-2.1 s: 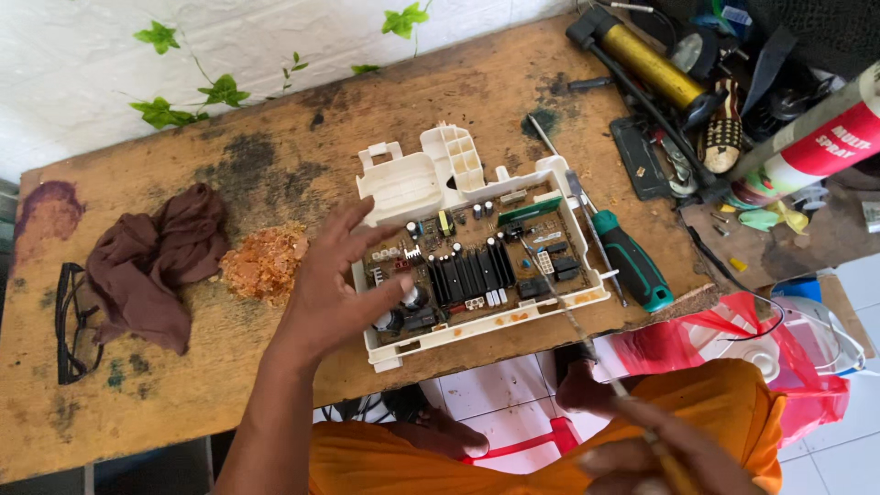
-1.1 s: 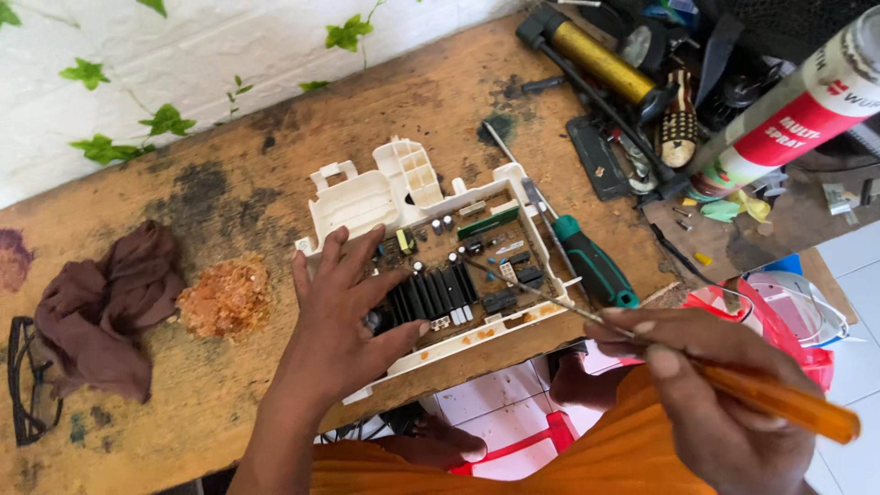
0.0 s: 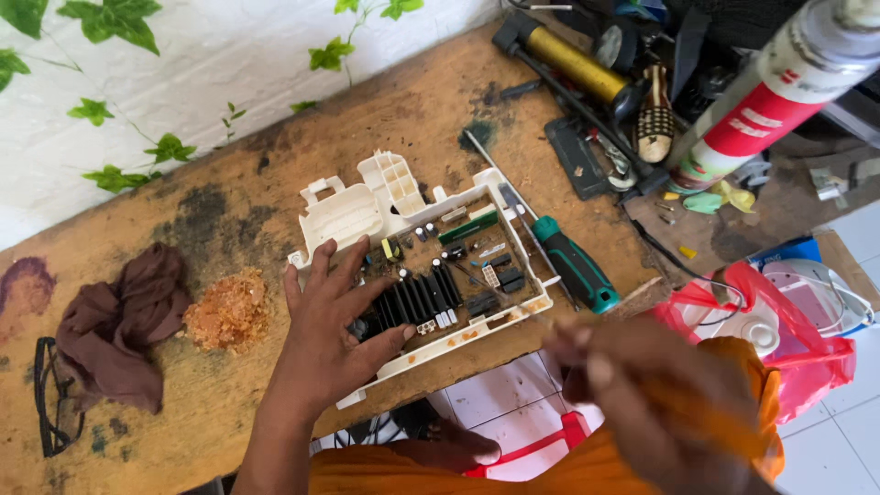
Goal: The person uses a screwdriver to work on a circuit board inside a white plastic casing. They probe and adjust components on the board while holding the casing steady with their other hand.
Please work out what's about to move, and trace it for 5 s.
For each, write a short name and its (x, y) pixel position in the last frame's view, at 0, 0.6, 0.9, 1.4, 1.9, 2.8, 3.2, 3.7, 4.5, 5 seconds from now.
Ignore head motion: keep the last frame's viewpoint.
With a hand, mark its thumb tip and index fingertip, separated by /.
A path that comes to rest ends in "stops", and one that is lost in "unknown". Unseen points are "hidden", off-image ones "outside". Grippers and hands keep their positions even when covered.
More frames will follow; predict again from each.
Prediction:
long orange-handled screwdriver: (567, 344) (601, 312) (584, 344) (586, 339) (581, 348) (595, 339) (582, 352) (593, 349) (604, 356) (603, 344)
left hand: (409, 334)/(397, 281) (410, 332)/(400, 278) (410, 332)/(399, 281) (411, 331)/(399, 280) (410, 330)/(398, 284) (410, 331)/(396, 286) (410, 330)/(397, 285) (410, 333)/(396, 287) (404, 333)/(395, 288) (385, 338)/(381, 287)
right hand: (594, 369)/(577, 357) (634, 324)/(618, 306) (606, 380)/(593, 363) (614, 371)/(599, 347) (607, 391)/(597, 375) (620, 378)/(605, 351) (606, 383)/(588, 361) (618, 377)/(600, 366) (617, 377)/(592, 353) (625, 353)/(608, 335)

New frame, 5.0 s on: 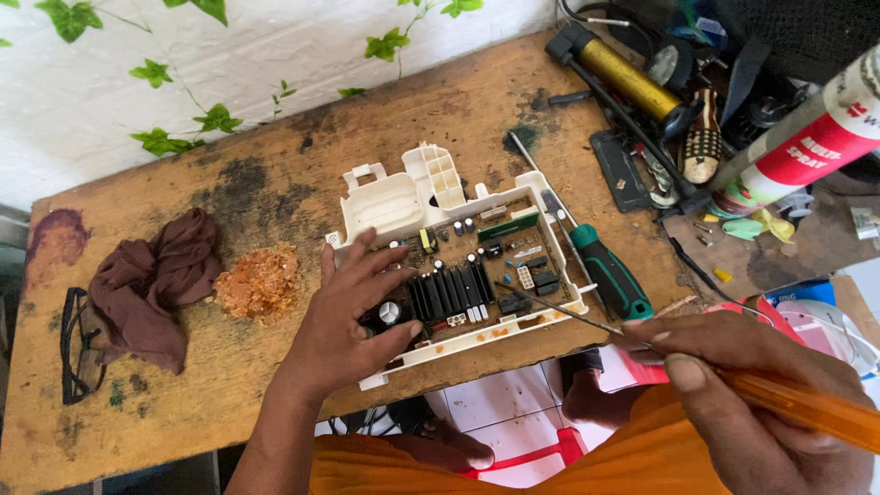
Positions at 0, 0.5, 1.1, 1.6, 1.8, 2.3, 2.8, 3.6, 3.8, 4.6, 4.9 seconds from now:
long orange-handled screwdriver: (653, 348) (727, 360) (651, 329) (767, 317) (683, 315) (670, 324) (680, 331) (672, 381) (664, 390) (634, 397) (582, 380)
left hand: (417, 323)/(417, 273) (383, 322)/(382, 283) (377, 319)/(385, 293) (372, 316)/(383, 298) (366, 312)/(379, 296) (366, 312)/(378, 303) (346, 265)/(341, 251) (343, 245)/(325, 223) (338, 248)/(321, 222) stops
right hand: (677, 358)/(658, 340) (761, 361)/(706, 340) (686, 332)/(659, 320) (813, 312)/(764, 296) (728, 309)/(706, 300) (713, 333)/(684, 322) (722, 342)/(694, 322) (738, 442)/(701, 398) (723, 455)/(692, 404) (708, 486)/(669, 424) (593, 403)/(573, 391)

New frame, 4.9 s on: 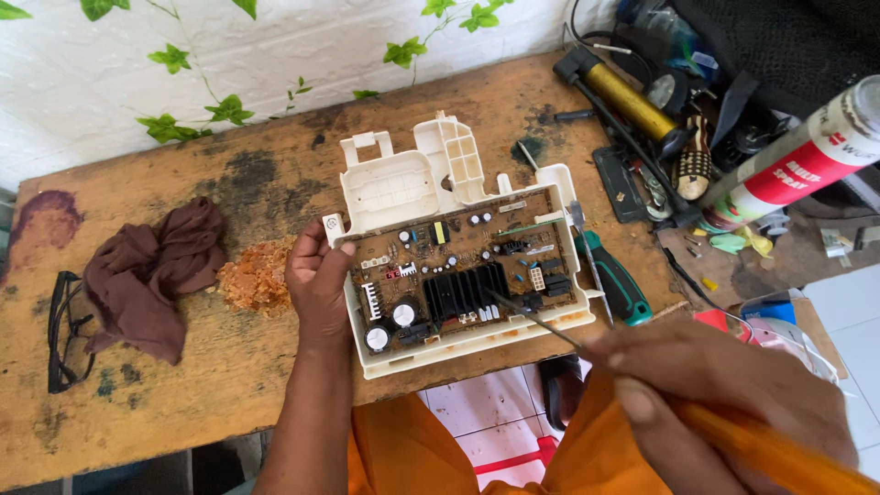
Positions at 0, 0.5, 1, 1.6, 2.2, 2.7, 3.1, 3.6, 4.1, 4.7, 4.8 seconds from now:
long orange-handled screwdriver: (612, 366) (628, 341) (610, 339) (573, 309) (559, 306) (585, 301) (606, 296) (632, 291) (703, 212) (607, 200) (605, 200)
right hand: (624, 386)/(602, 376) (641, 356)/(607, 340) (586, 354)/(581, 363) (527, 312)/(603, 189) (519, 356)/(564, 277) (561, 376)/(517, 309) (550, 376)/(490, 309) (667, 323)/(663, 252) (735, 238)/(772, 225) (638, 249)/(631, 226) (634, 247)/(627, 224)

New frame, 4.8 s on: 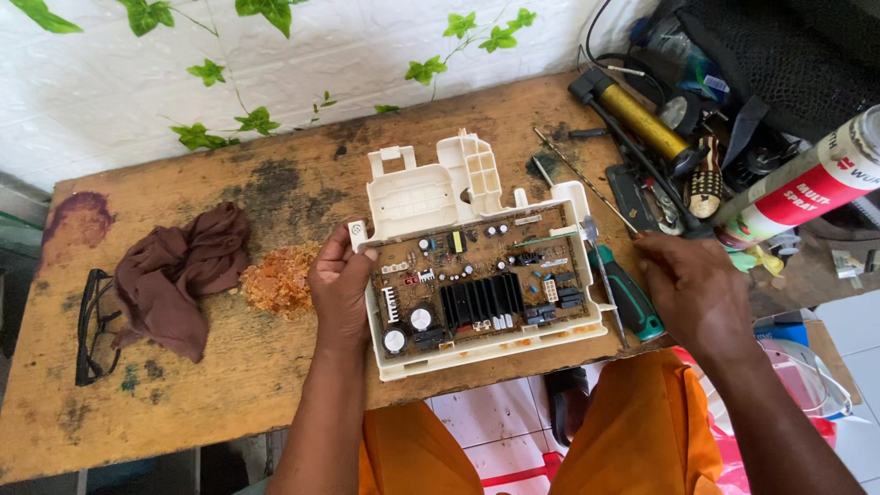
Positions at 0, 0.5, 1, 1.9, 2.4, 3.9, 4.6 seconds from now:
thin metal scraper tool: (606, 281) (606, 281) (606, 281) (605, 280) (644, 263) (627, 313) (626, 306)
right hand: (646, 263)/(639, 240) (658, 269)/(646, 245) (636, 339)/(647, 304) (608, 308)/(610, 276) (695, 294)/(670, 270) (648, 340)/(660, 361) (670, 344)/(649, 336)

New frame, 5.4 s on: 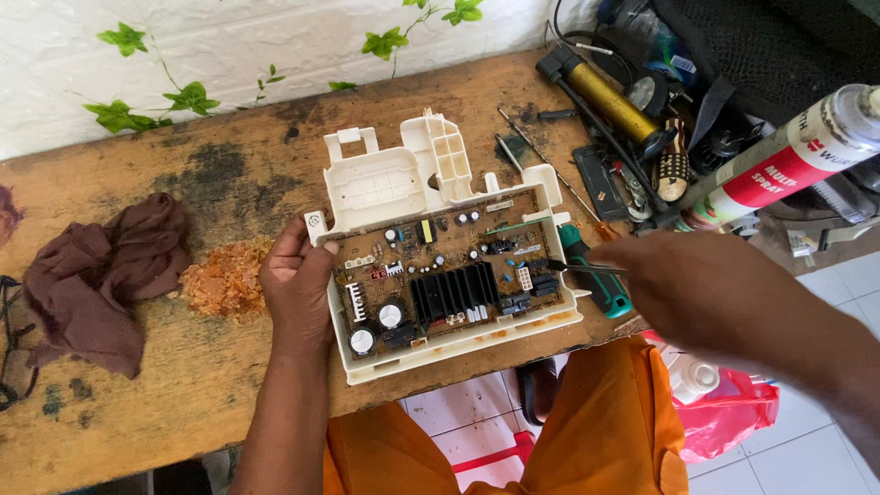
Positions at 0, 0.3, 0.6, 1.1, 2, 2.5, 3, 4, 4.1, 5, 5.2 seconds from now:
thin metal scraper tool: (605, 269) (619, 266) (612, 255) (614, 243) (616, 275) (616, 283) (617, 263) (576, 176) (575, 176) (539, 157) (540, 157)
right hand: (633, 274)/(588, 247) (617, 279)/(591, 267) (593, 259)/(586, 238) (616, 232)/(598, 229) (625, 270)/(621, 259) (605, 273)/(596, 259) (636, 254)/(629, 246) (580, 160)/(562, 176) (576, 160)/(557, 172) (535, 148)/(529, 173) (538, 147)/(531, 175)

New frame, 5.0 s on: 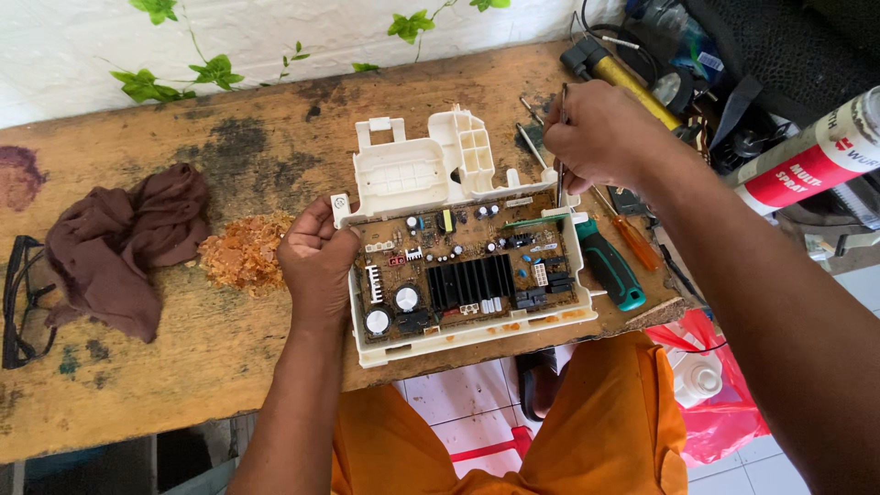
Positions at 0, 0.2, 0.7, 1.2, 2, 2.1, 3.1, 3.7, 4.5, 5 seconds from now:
thin metal scraper tool: (562, 144) (563, 145) (596, 152) (603, 189) (611, 183) (613, 187) (609, 208) (583, 161) (583, 191) (618, 215)
right hand: (559, 135)/(551, 161) (562, 134)/(553, 162) (590, 139)/(581, 149) (599, 172)/(590, 164) (613, 162)/(597, 180) (620, 168)/(604, 178) (601, 197)/(596, 194) (577, 130)/(580, 144) (566, 178)/(591, 180) (620, 199)/(626, 206)

